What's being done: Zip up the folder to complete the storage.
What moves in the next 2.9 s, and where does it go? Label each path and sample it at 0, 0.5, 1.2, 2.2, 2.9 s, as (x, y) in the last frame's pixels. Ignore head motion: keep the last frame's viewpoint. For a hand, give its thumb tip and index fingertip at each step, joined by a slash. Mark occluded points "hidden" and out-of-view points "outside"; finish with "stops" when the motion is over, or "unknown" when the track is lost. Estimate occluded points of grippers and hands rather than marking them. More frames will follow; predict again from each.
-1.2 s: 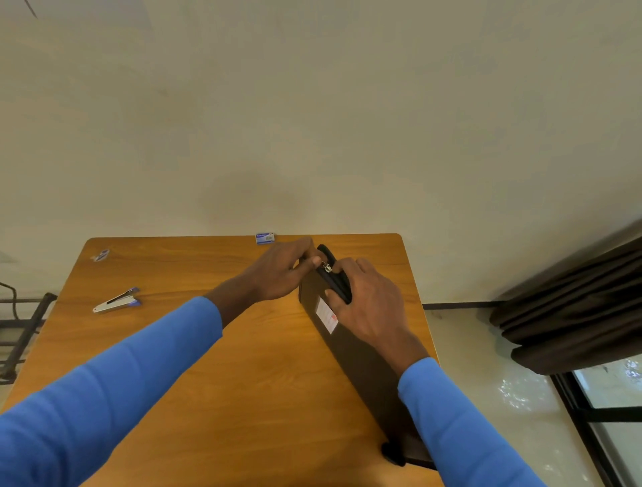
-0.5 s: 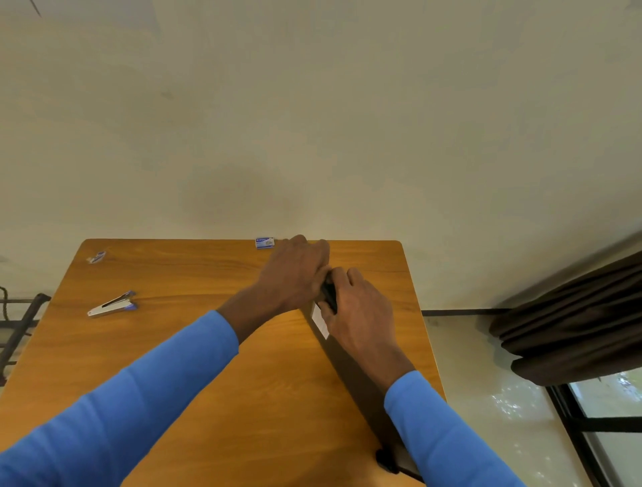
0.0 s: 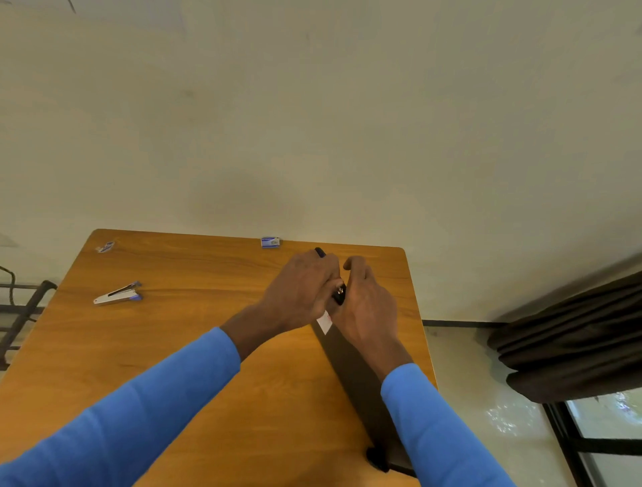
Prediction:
black zip folder with white label: (353, 362) (343, 363) (384, 355) (378, 374) (378, 374)
white and blue stapler: (119, 294) (119, 294) (119, 294) (119, 294) (164, 270)
left hand: (336, 281)/(330, 283) (283, 287)/(283, 292) (318, 330)/(308, 331) (203, 372)/(189, 353) (169, 279)/(175, 267)
right hand: (326, 290)/(347, 267) (309, 296)/(321, 284) (402, 312)/(415, 330) (274, 367)/(284, 331) (238, 345)/(257, 313)

